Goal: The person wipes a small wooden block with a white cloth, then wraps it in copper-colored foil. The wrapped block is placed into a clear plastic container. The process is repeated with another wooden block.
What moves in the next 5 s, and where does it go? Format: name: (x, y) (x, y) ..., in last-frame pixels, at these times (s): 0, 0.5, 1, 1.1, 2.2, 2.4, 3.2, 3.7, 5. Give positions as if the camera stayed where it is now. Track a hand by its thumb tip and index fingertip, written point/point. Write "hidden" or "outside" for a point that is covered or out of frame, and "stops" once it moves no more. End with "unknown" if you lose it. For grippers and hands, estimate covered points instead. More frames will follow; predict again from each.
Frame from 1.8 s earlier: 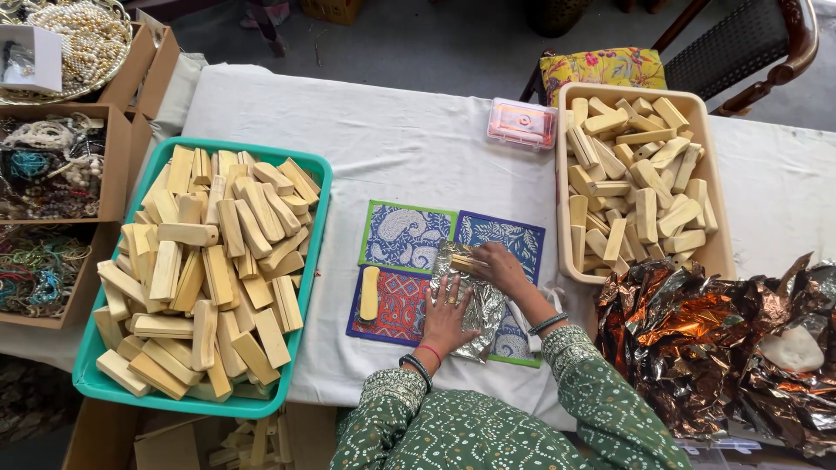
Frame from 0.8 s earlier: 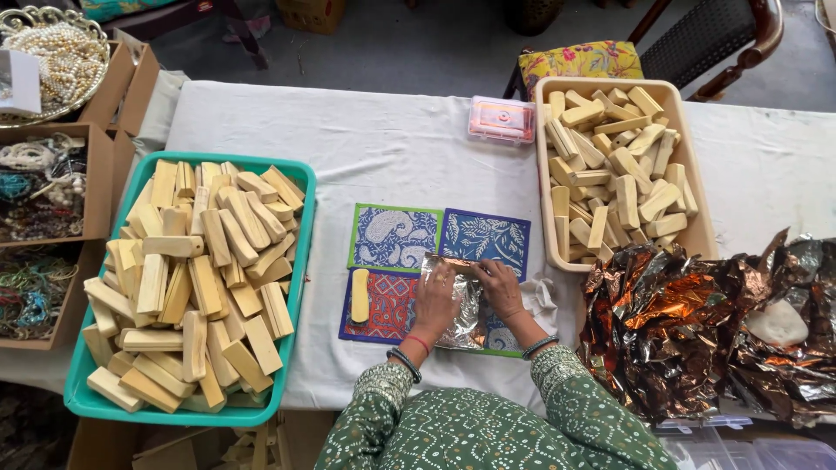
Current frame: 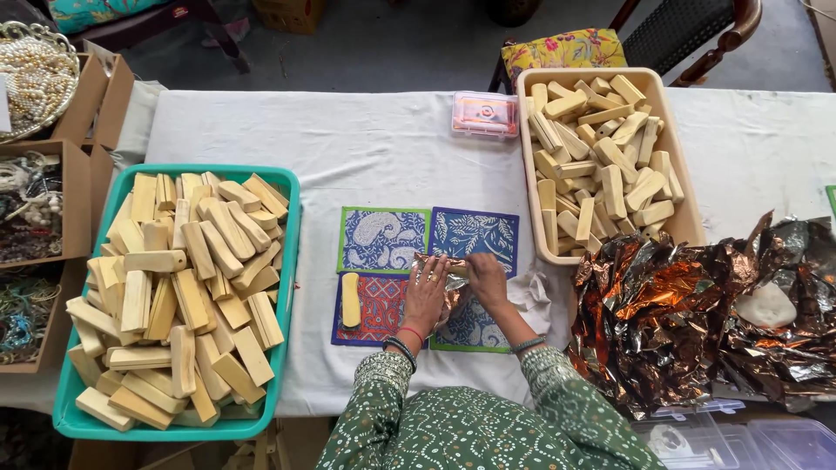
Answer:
copper foil sheet: (448, 282) (450, 280) (450, 282) (451, 283) (438, 292) (439, 288) (441, 284) (441, 288) (433, 292)
left hand: (440, 293)/(447, 261) (444, 292)/(448, 261) (444, 300)/(446, 270) (444, 303)/(444, 274) (471, 355)/(467, 328) (470, 355)/(468, 325) (467, 357)/(470, 323) (466, 357)/(470, 322) (469, 369)/(474, 331)
right hand: (466, 263)/(465, 259) (465, 266)/(467, 260) (464, 272)/(469, 265) (462, 275)/(467, 266) (460, 280)/(460, 264) (464, 275)/(463, 261) (463, 272)/(463, 259) (465, 276)/(464, 267) (452, 294)/(455, 281)

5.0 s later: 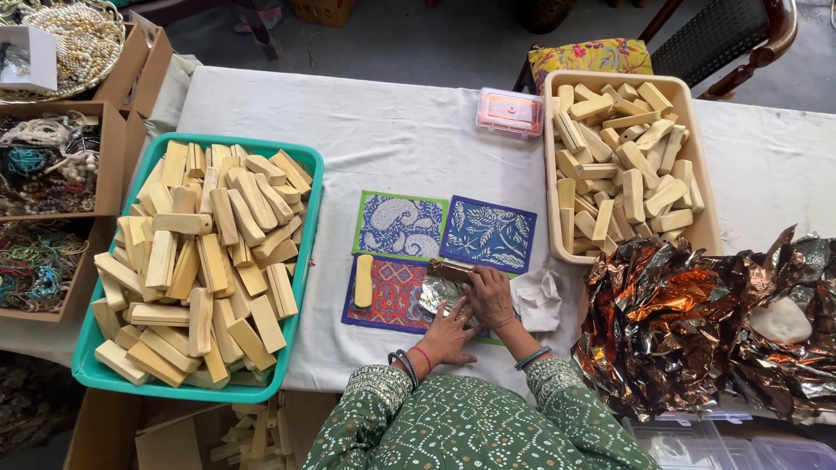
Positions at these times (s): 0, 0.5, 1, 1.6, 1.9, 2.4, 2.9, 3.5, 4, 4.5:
copper foil sheet: (445, 283) (445, 287) (451, 273) (447, 276) (444, 279) (451, 287) (446, 296) (426, 300) (420, 303) (410, 304)
left hand: (475, 362)/(483, 326) (476, 364)/(486, 326) (477, 359)/(484, 326) (475, 360)/(483, 326) (472, 359)/(481, 325) (468, 359)/(465, 336) (463, 365)/(464, 340) (426, 367)/(425, 343) (419, 348)/(415, 329) (404, 345)/(400, 328)
right hand: (465, 286)/(469, 273) (467, 287)/(471, 275) (471, 277)/(473, 263) (468, 285)/(465, 269) (460, 288)/(460, 281) (463, 296)/(459, 281) (461, 312)/(453, 302) (450, 313)/(436, 294) (444, 314)/(431, 298) (428, 316)/(418, 299)

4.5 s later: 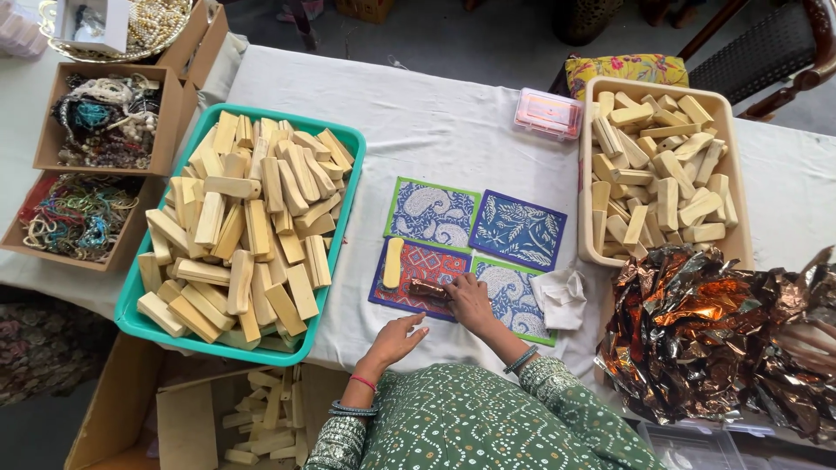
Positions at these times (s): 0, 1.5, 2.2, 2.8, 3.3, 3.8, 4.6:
copper foil sheet: (435, 291) (456, 302) (446, 299) (442, 299) (429, 297) stops
copper foil sheet: hidden hidden hidden (705, 322) (635, 292) (510, 278) (513, 263)
left hand: (427, 329)/(423, 313) (444, 261)/(434, 248) (480, 285)/(476, 276) (487, 297)/(484, 288) (526, 287)/(533, 285) (496, 269)/(502, 263) (461, 254)/(472, 253)
right hand: (451, 304)/(444, 286) (690, 344)/(721, 349) (702, 352)/(705, 348) (703, 332)/(706, 336) (658, 317)/(662, 303) (543, 295)/(548, 285) (552, 276)/(553, 273)

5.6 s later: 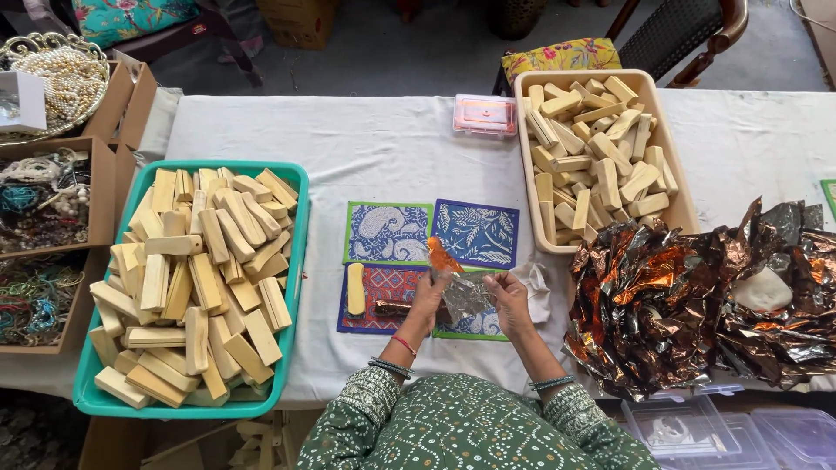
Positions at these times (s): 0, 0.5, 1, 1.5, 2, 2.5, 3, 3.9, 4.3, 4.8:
small wooden block: (355, 289) (355, 289) (355, 289) (355, 289) (355, 289) (356, 288) (438, 247) (445, 252) stops
copper foil sheet: (460, 281) (456, 265) (451, 267) (443, 273) (440, 266) (457, 262) (449, 269) stops
left hand: (440, 266)/(446, 261) (431, 288)/(431, 289) (434, 297)/(428, 305) (460, 324)/(454, 343) (448, 295)/(446, 276) (464, 299)/(458, 274) (453, 306)/(454, 275) stops
right hand: (488, 279)/(494, 279) (495, 242)/(498, 246) (479, 246)/(485, 225) (446, 286)/(449, 258) (455, 273)/(453, 256) (363, 287)/(341, 282) (453, 257)/(447, 238) (445, 255)/(447, 234) (452, 259)/(442, 243) (458, 241)/(457, 227)

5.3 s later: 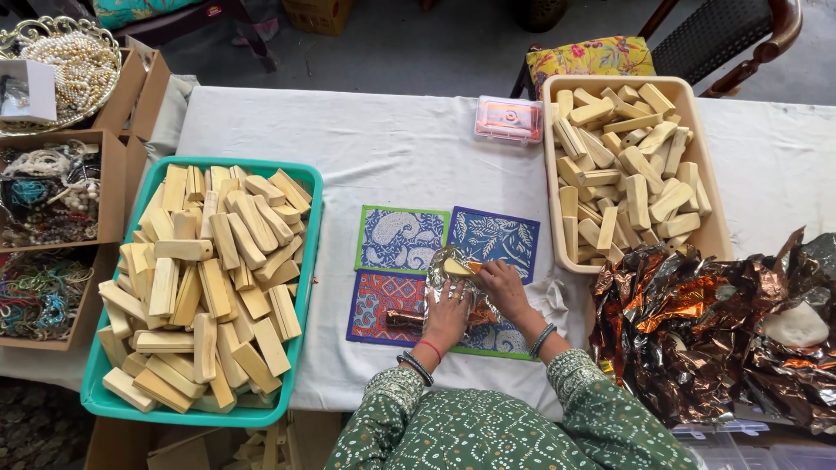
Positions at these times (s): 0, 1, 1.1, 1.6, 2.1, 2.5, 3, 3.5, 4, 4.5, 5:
left hand: (467, 320)/(469, 288) (434, 272)/(436, 268) (441, 267)/(445, 253) (452, 287)/(464, 266) (468, 301)/(464, 271) (465, 303)/(463, 270) (440, 257)/(424, 253) (443, 263)/(435, 247) (466, 276)/(475, 249) (454, 268)/(460, 262) (449, 271)/(457, 265)
right hand: (481, 284)/(479, 276) (491, 284)/(482, 270) (491, 283)/(480, 269) (498, 293)/(494, 281) (487, 271)/(490, 261) (507, 271)/(506, 261) (478, 283)/(469, 265) (480, 281)/(476, 259) (479, 281)/(475, 261) (498, 287)/(502, 282) (504, 290)/(506, 288)

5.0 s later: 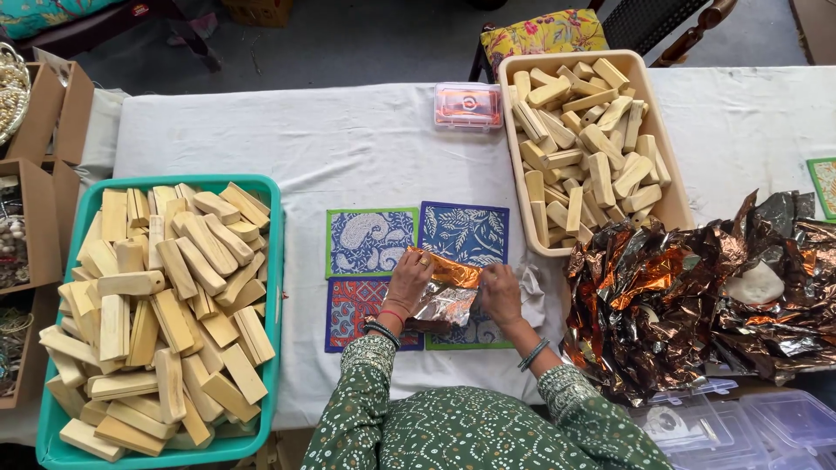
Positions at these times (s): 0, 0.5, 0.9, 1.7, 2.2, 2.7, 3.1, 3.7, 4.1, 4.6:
copper foil sheet: (445, 286) (437, 286) (441, 288) (439, 274) (429, 275) (432, 276) (441, 280) (432, 281) stops
left hand: (421, 268)/(427, 262) (421, 280)/(419, 272) (430, 270)/(441, 244) (430, 273)/(426, 253) (403, 269)/(392, 245) (404, 261)/(406, 261) (436, 284)/(431, 278) (440, 309)/(442, 305) (445, 302)/(445, 301) (449, 308)/(450, 295)
right hand: (476, 282)/(479, 280) (449, 274)/(450, 263) (451, 276)/(451, 258) (452, 269)/(452, 247) (449, 270)/(455, 262) (450, 273)/(455, 265) (451, 276)/(453, 266) (452, 278)/(449, 263) (457, 270)/(456, 259) (451, 280)/(453, 272)

